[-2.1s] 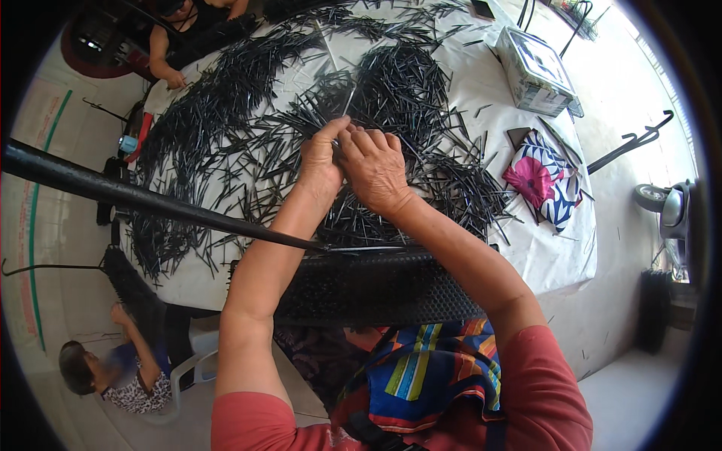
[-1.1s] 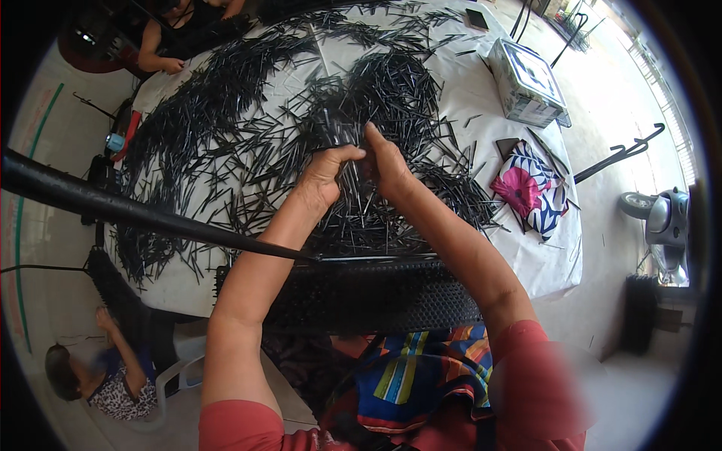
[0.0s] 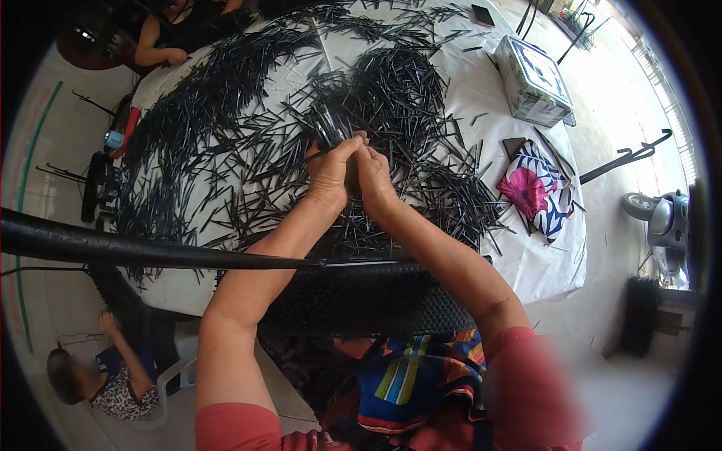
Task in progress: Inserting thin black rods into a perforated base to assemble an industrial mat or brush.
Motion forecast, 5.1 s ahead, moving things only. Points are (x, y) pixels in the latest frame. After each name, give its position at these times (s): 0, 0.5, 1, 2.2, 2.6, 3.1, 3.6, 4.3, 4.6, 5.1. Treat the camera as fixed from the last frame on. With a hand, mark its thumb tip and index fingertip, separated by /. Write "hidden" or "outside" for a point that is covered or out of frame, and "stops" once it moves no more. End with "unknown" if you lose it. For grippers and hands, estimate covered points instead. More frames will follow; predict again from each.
bundle of thin black rods: (336, 138) (384, 195) (274, 160) (184, 305) (360, 378) (392, 364) (393, 352) (375, 354) (365, 353) (366, 350)
left hand: (359, 140)/(353, 133) (396, 209)/(400, 201) (290, 149)/(293, 151) (183, 294)/(184, 290) (375, 380)/(379, 358) (407, 377)/(407, 361) (408, 358)/(409, 344) (390, 359)/(387, 351) (378, 356)/(377, 349) (378, 354)/(378, 344)
right hand: (358, 139)/(343, 149) (401, 136)/(381, 141) (428, 219)/(425, 205) (342, 367)/(338, 360) (351, 360)/(339, 325) (424, 351)/(415, 341) (409, 346)/(409, 345) (411, 332)/(413, 331) (380, 324)/(381, 320) (370, 319)/(368, 315)

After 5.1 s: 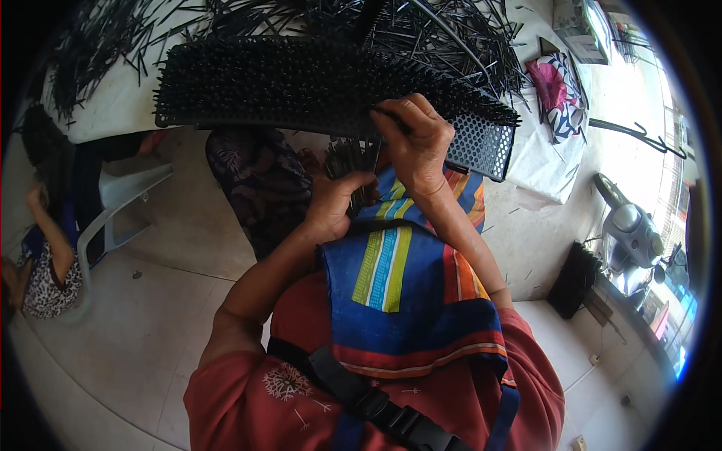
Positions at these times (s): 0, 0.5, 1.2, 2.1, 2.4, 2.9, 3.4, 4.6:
bundle of thin black rods: (353, 169) (353, 169) (359, 170) (364, 168) (363, 169) (358, 198) (358, 179) (370, 168)
left hand: (370, 176)/(369, 165) (372, 177)/(370, 160) (385, 179)/(384, 164) (383, 172)/(380, 158) (383, 180)/(383, 165) (374, 210)/(374, 201) (380, 191)/(379, 184) (393, 173)/(393, 160)
right hand: (383, 115)/(384, 106) (380, 121)/(382, 111) (383, 162)/(384, 158) (394, 166)/(391, 155) (394, 171)/(390, 164) (416, 124)/(421, 118) (404, 117)/(409, 110) (399, 152)/(404, 156)

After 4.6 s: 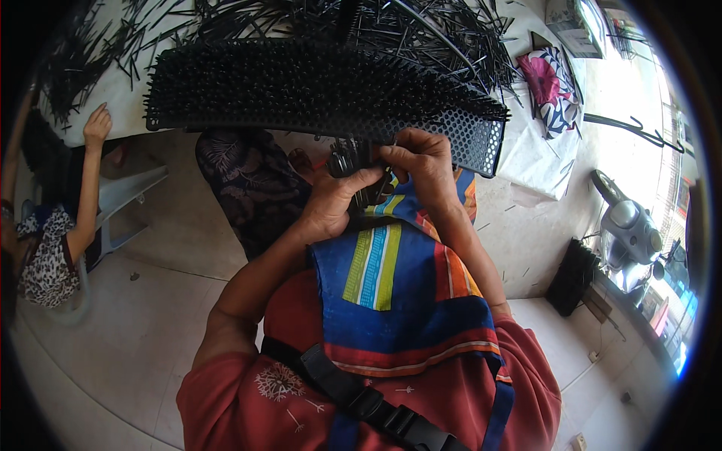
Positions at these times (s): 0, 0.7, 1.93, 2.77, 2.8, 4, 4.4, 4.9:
bundle of thin black rods: (354, 166) (363, 173) (358, 171) (364, 169) (364, 168) (361, 184) (357, 177) (357, 174)
left hand: (378, 171)/(378, 157) (381, 186)/(386, 165) (381, 179)/(382, 169) (387, 176)/(388, 160) (387, 175)/(387, 159) (376, 196)/(380, 186) (375, 186)/(377, 177) (379, 184)/(380, 168)
right hand: (384, 149)/(388, 153) (386, 168)/(393, 175) (402, 121)/(406, 112) (393, 158)/(392, 153) (393, 158)/(391, 153) (435, 128)/(440, 121) (416, 129)/(418, 120) (381, 166)/(384, 163)

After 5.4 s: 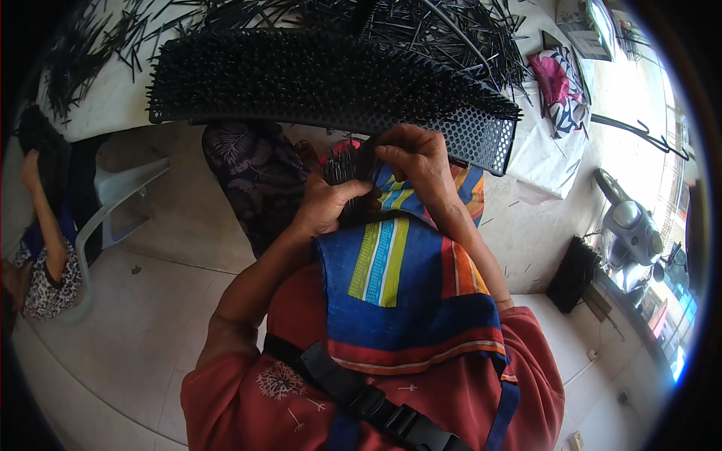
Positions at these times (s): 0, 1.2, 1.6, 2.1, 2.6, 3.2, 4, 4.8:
bundle of thin black rods: (347, 175) (334, 165) (336, 164) (340, 164) (340, 162) (336, 163) (348, 164) (348, 161)
left hand: (369, 179)/(370, 163) (356, 168)/(358, 164) (359, 168)/(360, 163) (358, 172)/(361, 163) (362, 173)/(362, 160) (360, 167)/(358, 158) (371, 170)/(373, 157) (372, 161)/(371, 152)
right hand: (378, 151)/(379, 149) (384, 105)/(393, 101) (386, 104)/(394, 98) (380, 108)/(386, 102) (370, 117)/(373, 110) (404, 113)/(410, 108) (373, 152)/(376, 148) (407, 124)/(413, 116)

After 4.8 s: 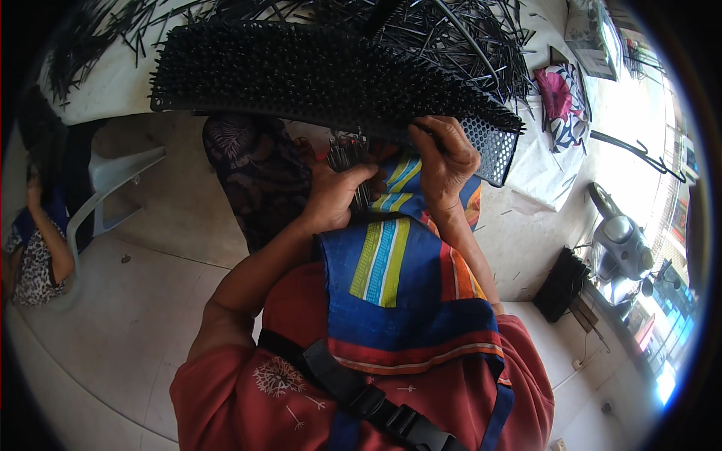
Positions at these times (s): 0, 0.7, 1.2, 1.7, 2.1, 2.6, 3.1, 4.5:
bundle of thin black rods: (351, 162) (356, 168) (356, 170) (358, 179) (360, 179) (359, 173) (371, 169) (370, 183)
left hand: (374, 164)/(374, 155) (379, 171)/(380, 157) (385, 177)/(388, 167) (376, 184)/(378, 180) (378, 190)/(382, 177) (380, 180)/(377, 167) (390, 175)/(395, 164) (381, 195)/(385, 185)
right hand: (413, 130)/(420, 123) (395, 131)/(398, 116) (402, 161)/(403, 156) (442, 136)/(449, 131) (426, 135)/(432, 128) (418, 139)/(423, 129) (404, 157)/(406, 161) (459, 141)/(467, 140)

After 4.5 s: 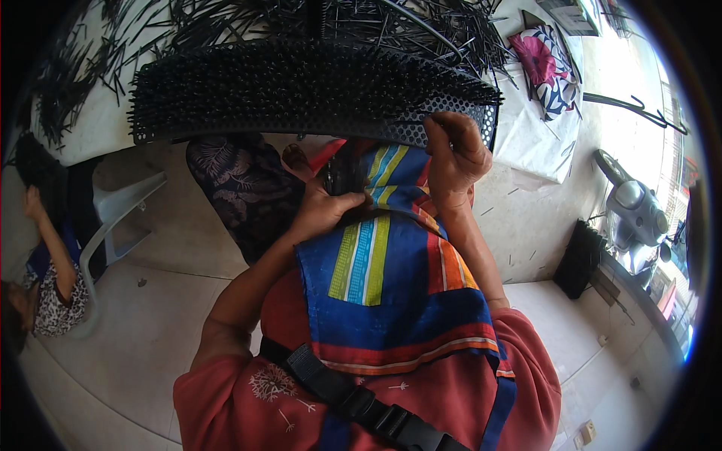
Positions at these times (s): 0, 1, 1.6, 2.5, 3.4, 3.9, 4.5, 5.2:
bundle of thin black rods: (347, 180) (338, 177) (315, 180) (303, 175) (305, 174) (304, 173) (303, 175) (316, 178)
left hand: (360, 191)/(364, 181) (358, 191)/(361, 173) (335, 182)/(340, 175) (324, 178)/(325, 165) (329, 182)/(331, 165) (329, 182)/(328, 157) (327, 171)/(329, 162) (335, 182)/(341, 176)
right hand: (427, 123)/(435, 120) (363, 166)/(362, 158) (343, 156)/(343, 156) (338, 133)/(338, 123) (328, 117)/(323, 107) (334, 124)/(337, 113) (364, 129)/(365, 128) (355, 121)/(357, 112)

